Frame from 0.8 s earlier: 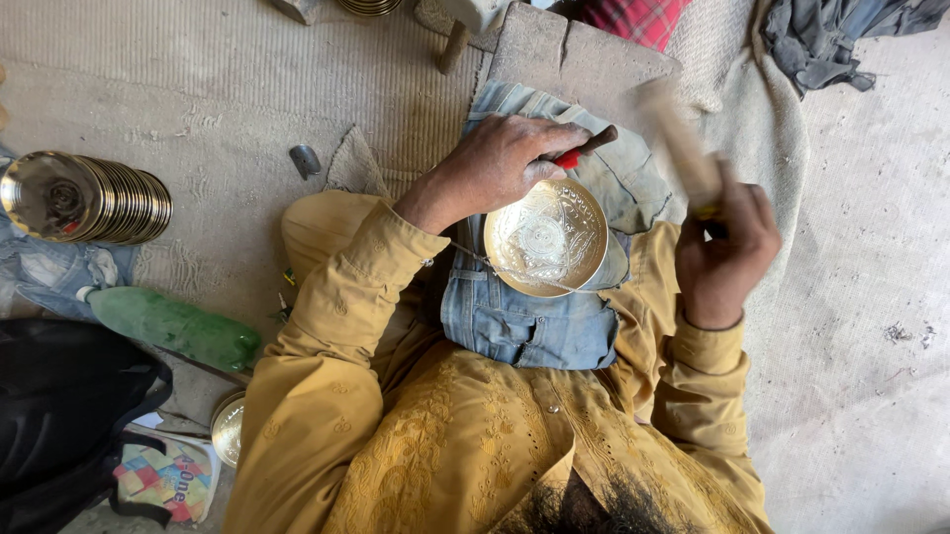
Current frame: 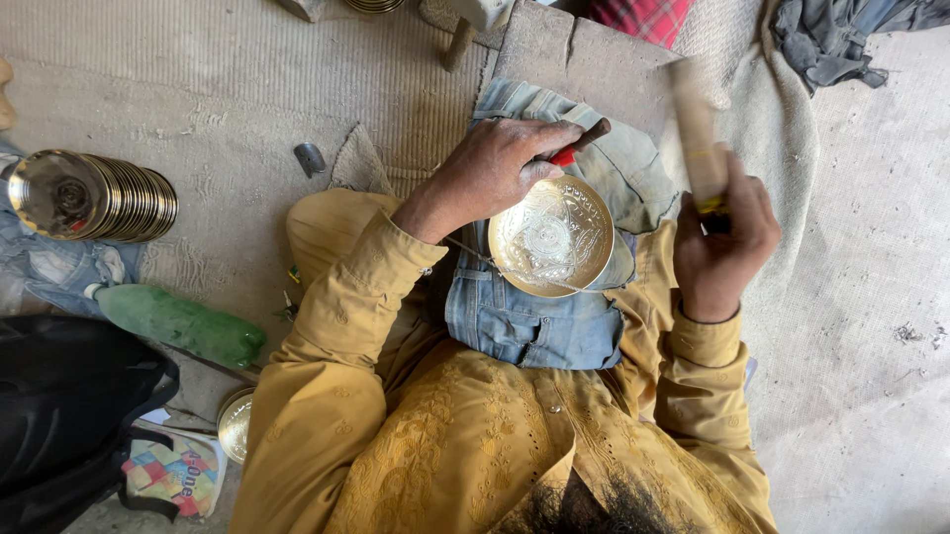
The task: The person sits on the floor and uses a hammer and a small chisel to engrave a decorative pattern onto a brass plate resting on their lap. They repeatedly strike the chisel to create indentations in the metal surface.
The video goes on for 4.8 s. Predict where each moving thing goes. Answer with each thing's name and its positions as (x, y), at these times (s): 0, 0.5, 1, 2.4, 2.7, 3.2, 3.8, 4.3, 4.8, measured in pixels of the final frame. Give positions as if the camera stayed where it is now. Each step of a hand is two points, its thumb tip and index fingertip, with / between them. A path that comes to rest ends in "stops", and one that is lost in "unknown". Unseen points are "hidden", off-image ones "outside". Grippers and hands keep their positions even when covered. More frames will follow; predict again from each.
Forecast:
small chisel with red band: (573, 148) (565, 147) (553, 147) (528, 145) (523, 149) (517, 149) (508, 158) (497, 159) (495, 164)
wooden stick mallet: (698, 141) (652, 146) (707, 130) (641, 104) (612, 127) (615, 114) (590, 121) (607, 85) (595, 140)
left hand: (564, 175)/(579, 131) (556, 174)/(569, 129) (544, 172)/(550, 143) (531, 175)/(526, 133) (525, 177)/(516, 133) (521, 176)/(509, 137) (512, 182)/(500, 151) (508, 183)/(494, 158) (504, 186)/(489, 167)
right hand: (690, 200)/(715, 156) (694, 198)/(698, 148) (683, 188)/(703, 148) (694, 142)/(683, 111) (683, 136)/(682, 100) (686, 136)/(666, 109) (671, 133)/(650, 105) (674, 130)/(640, 102) (682, 144)/(658, 132)

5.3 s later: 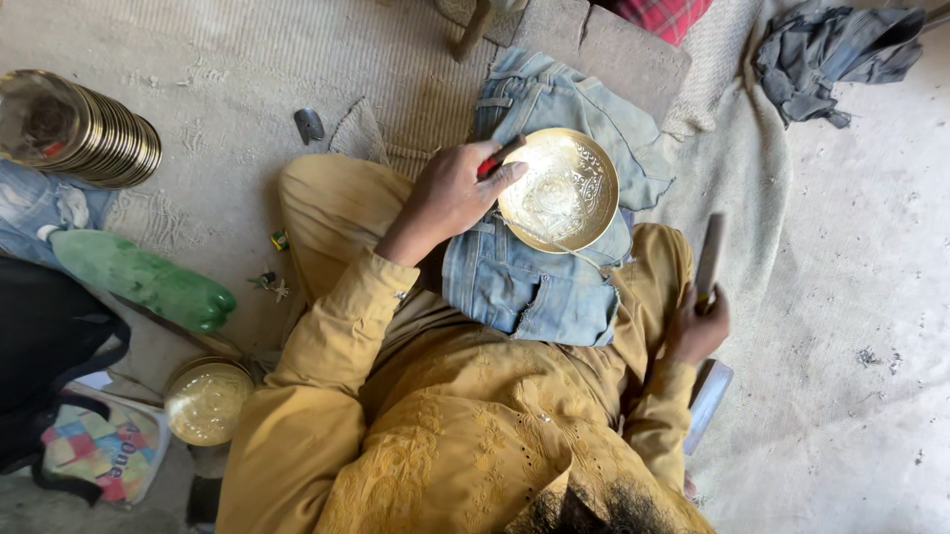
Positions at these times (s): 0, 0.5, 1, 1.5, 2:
engraved brass plate: (557, 190) (579, 181) (512, 156) (260, 212) (186, 412)
small chisel with red band: (497, 159) (534, 209) (444, 155) (187, 239) (126, 410)
wooden stick mallet: (708, 263) (691, 279) (690, 272) stops
left hand: (522, 166)/(497, 164) (538, 184)/(524, 181) (463, 128)/(454, 159) (193, 211)/(209, 200) (150, 383)/(144, 391)
right hand: (690, 268)/(721, 266) (679, 285)/(711, 286) (679, 274)/(710, 279) (680, 266)/(712, 272) (677, 275)/(706, 275)

